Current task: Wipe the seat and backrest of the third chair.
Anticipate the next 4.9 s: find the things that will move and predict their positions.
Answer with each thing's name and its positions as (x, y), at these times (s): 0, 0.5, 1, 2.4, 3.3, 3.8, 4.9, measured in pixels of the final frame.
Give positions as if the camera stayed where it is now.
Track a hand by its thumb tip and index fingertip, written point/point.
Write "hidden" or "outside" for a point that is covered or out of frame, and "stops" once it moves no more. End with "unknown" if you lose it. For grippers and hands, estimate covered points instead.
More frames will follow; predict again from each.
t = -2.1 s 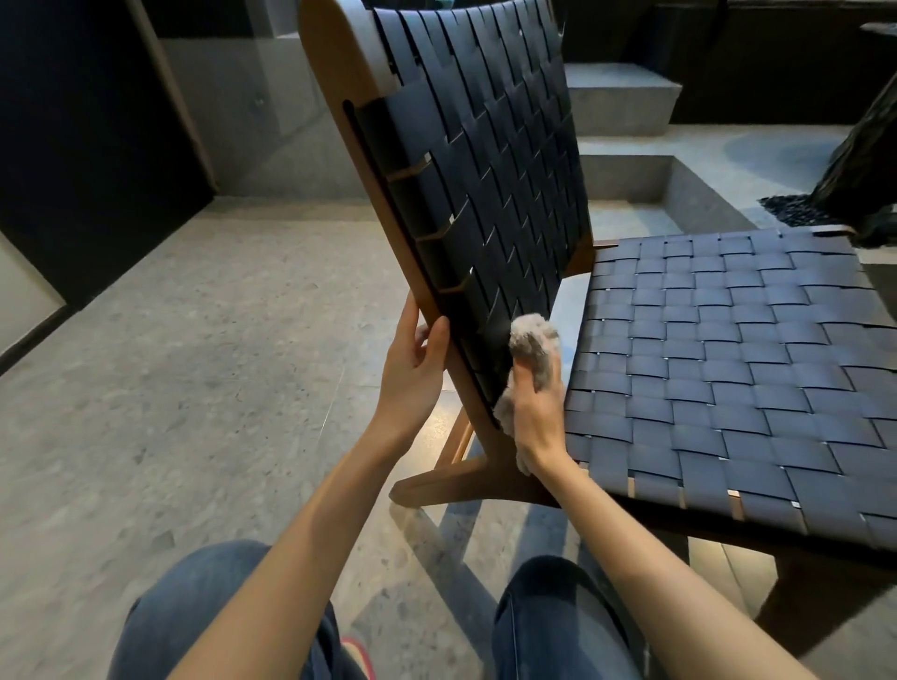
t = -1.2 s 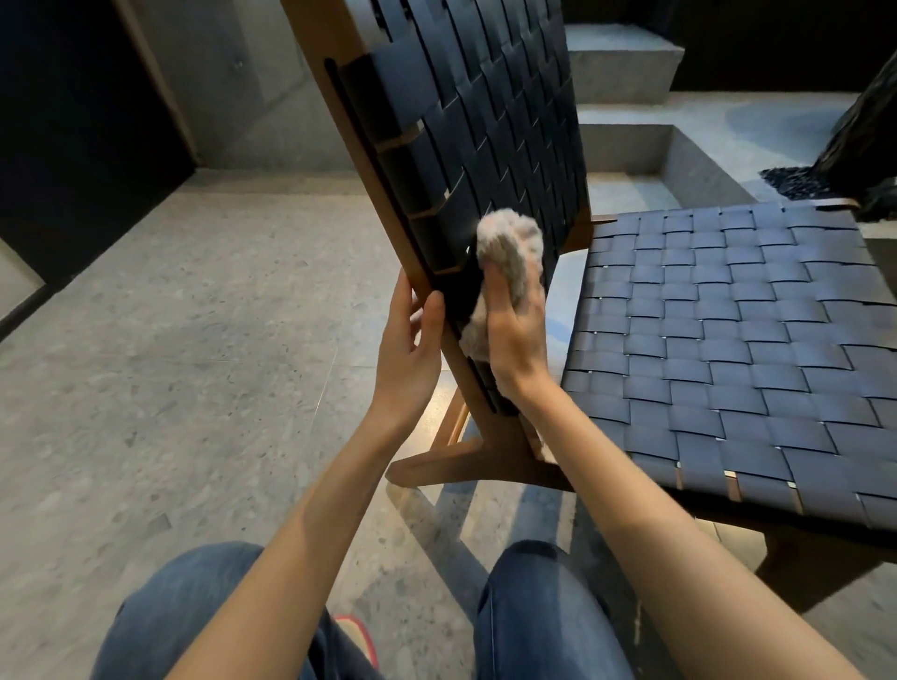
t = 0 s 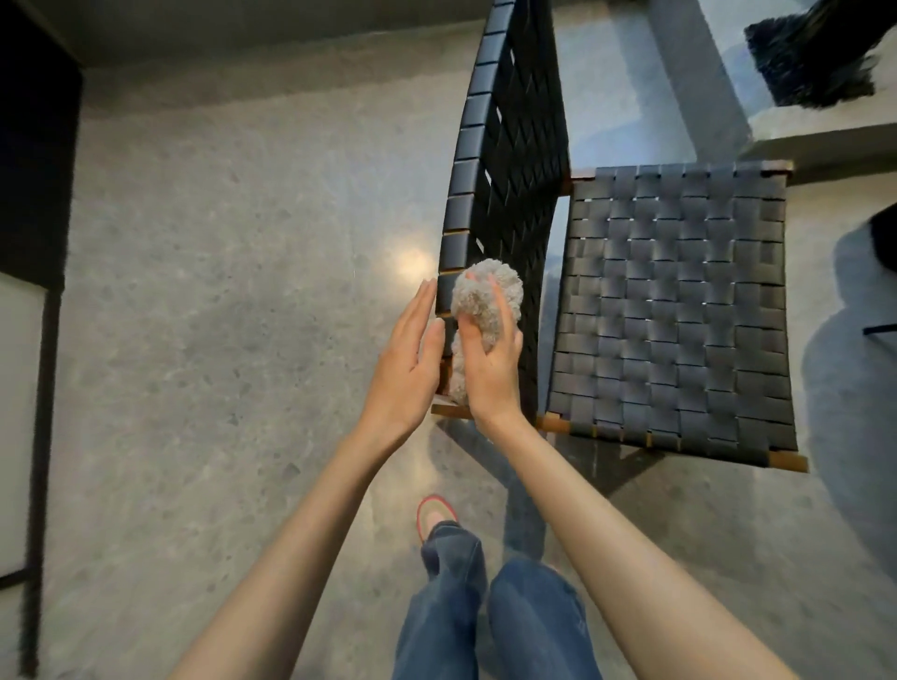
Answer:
grey fluffy cleaning cloth: (484, 306) (507, 284) (535, 323) (506, 266) (538, 288) (521, 159) (533, 218)
left hand: (438, 321)/(433, 281) (487, 260)/(482, 212) (478, 244)/(485, 187) (482, 235)/(474, 181) (492, 155)/(493, 106) (494, 132)/(483, 83) (505, 91)/(500, 31)
right hand: (457, 309)/(490, 272) (494, 282)/(512, 264) (534, 303)/(542, 316) (510, 249)/(516, 250) (540, 264)/(543, 278) (503, 154)/(519, 121) (535, 189)/(542, 201)

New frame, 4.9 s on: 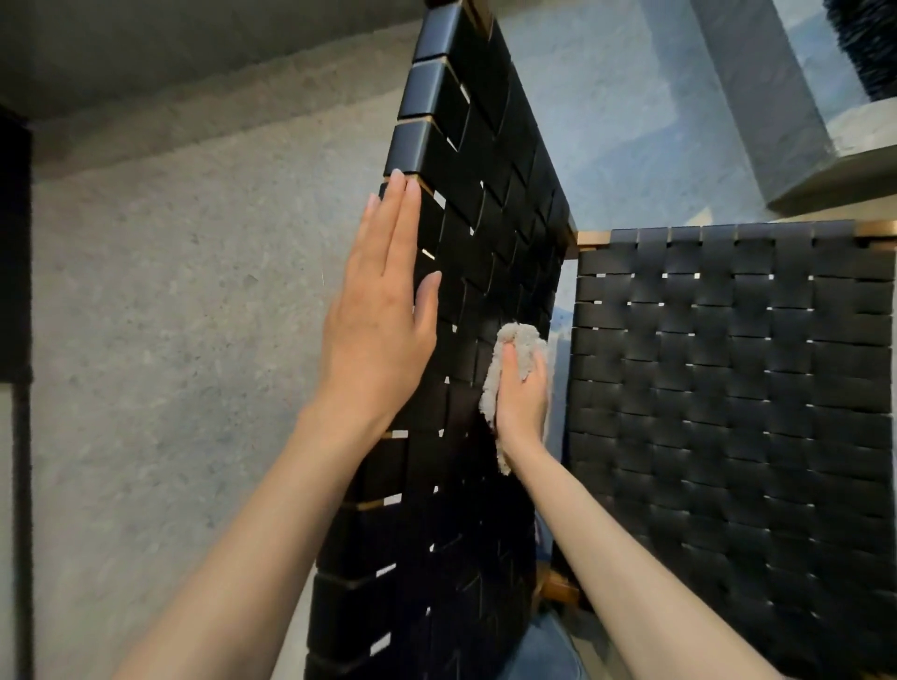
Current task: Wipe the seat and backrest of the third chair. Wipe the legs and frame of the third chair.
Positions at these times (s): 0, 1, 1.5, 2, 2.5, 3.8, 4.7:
grey fluffy cleaning cloth: (512, 372) outside outside outside outside outside (468, 160)
left hand: (427, 270)/(404, 180) outside outside outside outside outside (446, 197)/(442, 247)
right hand: (510, 341)/(526, 335) outside outside outside outside outside (427, 124)/(406, 141)

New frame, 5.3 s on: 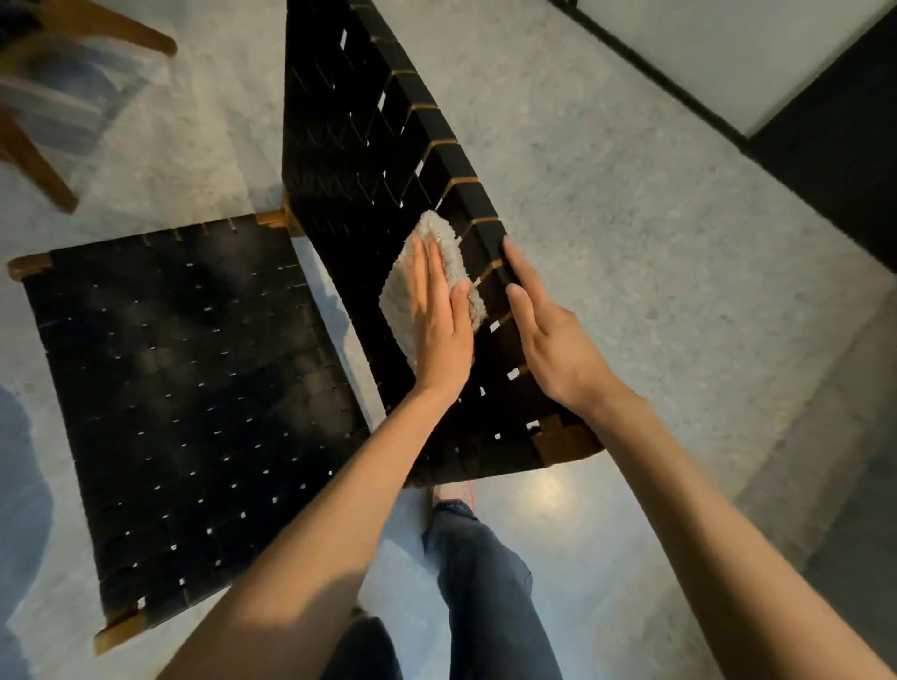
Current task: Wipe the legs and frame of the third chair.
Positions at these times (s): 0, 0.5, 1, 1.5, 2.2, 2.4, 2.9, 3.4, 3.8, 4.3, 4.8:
grey fluffy cleaning cloth: (428, 287) (382, 347) (365, 348) (390, 326) (397, 373) (440, 374) (416, 400) (462, 394) (472, 387) (404, 427) (395, 439)
left hand: (461, 280)/(422, 239) (409, 330)/(380, 300) (389, 336)/(363, 309) (417, 317)/(401, 275) (433, 373)/(421, 339) (483, 382)/(479, 335) (456, 408)/(448, 375) (499, 396)/(494, 364) (523, 415)/(528, 375) (419, 427)/(412, 410) (409, 439)/(403, 422)
right hand: (512, 286)/(507, 236) (477, 305)/(487, 240) (469, 298)/(482, 239) (471, 294)/(476, 237) (520, 385)/(543, 351) (557, 400)/(560, 381) (562, 416)/(549, 389) (574, 422)/(541, 390) (571, 425)/(553, 393) (509, 434)/(573, 446) (510, 445)/(572, 450)

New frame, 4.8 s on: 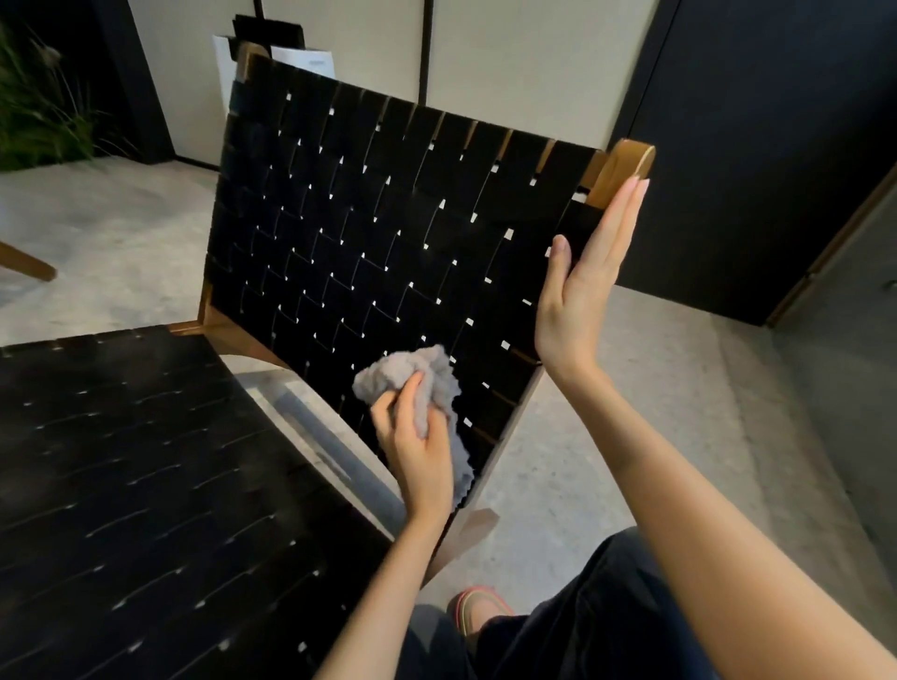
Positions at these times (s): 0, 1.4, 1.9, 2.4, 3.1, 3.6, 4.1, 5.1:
grey fluffy cleaning cloth: (416, 407) (400, 471) (405, 469) (477, 531) outside outside outside (242, 626)
left hand: (434, 403)/(422, 369) (421, 480)/(410, 455) (417, 464)/(402, 442) (449, 491)/(448, 485) outside/(442, 639) outside outside outside
right hand: (565, 236)/(624, 192) (576, 270)/(634, 216) (573, 266)/(610, 227) (539, 394)/(553, 347) (467, 639)/(475, 638) (497, 598)/(483, 576) (352, 518)/(345, 523) (360, 514)/(328, 514)

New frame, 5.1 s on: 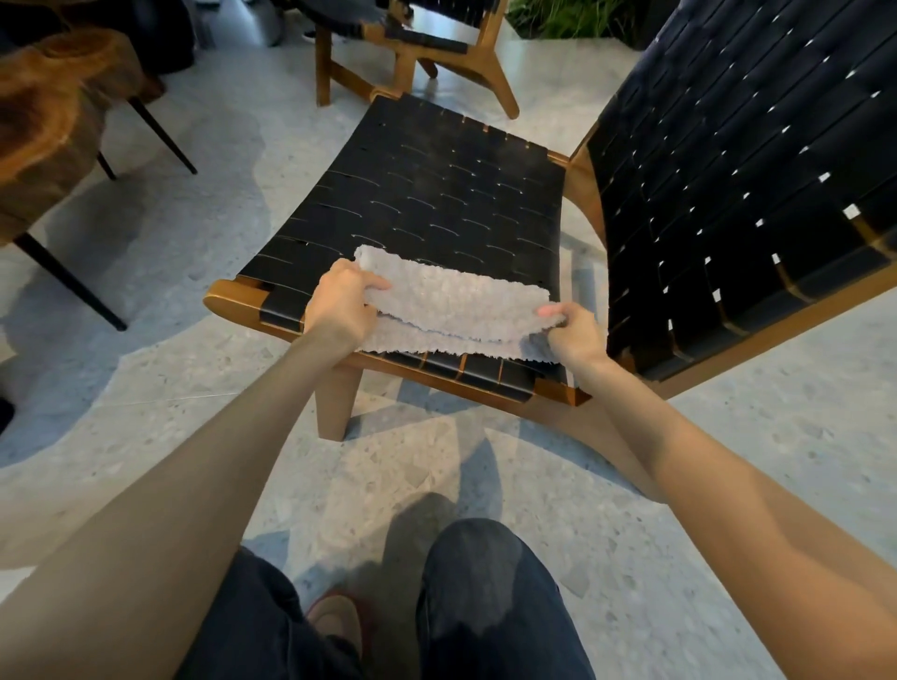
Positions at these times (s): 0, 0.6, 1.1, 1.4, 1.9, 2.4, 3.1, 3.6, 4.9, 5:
grey fluffy cleaning cloth: (451, 308) (455, 318) (441, 310) (398, 309) (408, 320) (587, 388) outside outside (633, 432) (639, 440)
left hand: (368, 302)/(384, 278) (414, 346)/(386, 356) (386, 319)/(372, 272) (350, 315)/(334, 279) (344, 336)/(354, 287) (513, 315)/(538, 328) outside (768, 288)/(785, 229) (541, 403)/(573, 368) (542, 405)/(572, 368)
right hand: (560, 331)/(541, 310) (527, 331)/(557, 313) (490, 272)/(500, 249) (411, 269)/(415, 255) (398, 336)/(405, 302) (578, 426)/(596, 387) outside outside (637, 458)/(654, 410) (636, 469)/(655, 424)

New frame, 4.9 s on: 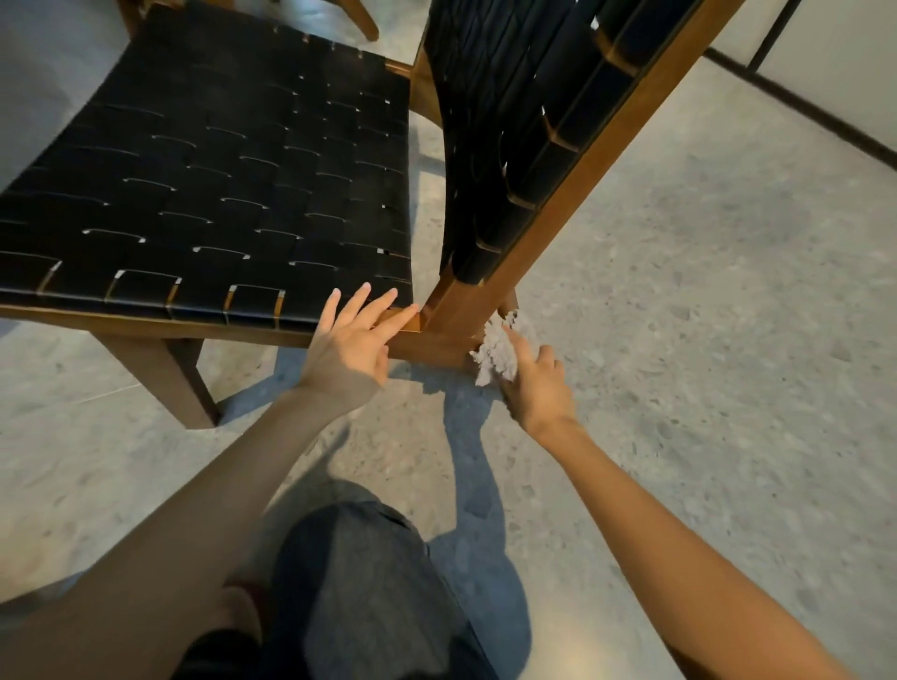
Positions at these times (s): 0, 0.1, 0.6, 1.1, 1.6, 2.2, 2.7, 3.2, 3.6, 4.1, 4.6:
grey fluffy cleaning cloth: (498, 348) (498, 354) (356, 337) (266, 386) (158, 376) outside outside outside (78, 310) (290, 316) (406, 348)
left hand: (385, 337)/(411, 291) (386, 338)/(412, 292) (352, 393)/(364, 349) (216, 387)/(217, 384) (140, 437)/(99, 432) outside outside (19, 314)/outside (134, 324)/(42, 313) (316, 346)/(259, 330) (411, 376)/(373, 354)
right hand: (504, 373)/(514, 321) (498, 384)/(511, 334) (339, 393)/(361, 298) (316, 341)/(279, 319) (180, 307)/(154, 300) outside outside (0, 295)/outside (143, 303)/(79, 263) (339, 332)/(300, 290) (433, 374)/(424, 340)

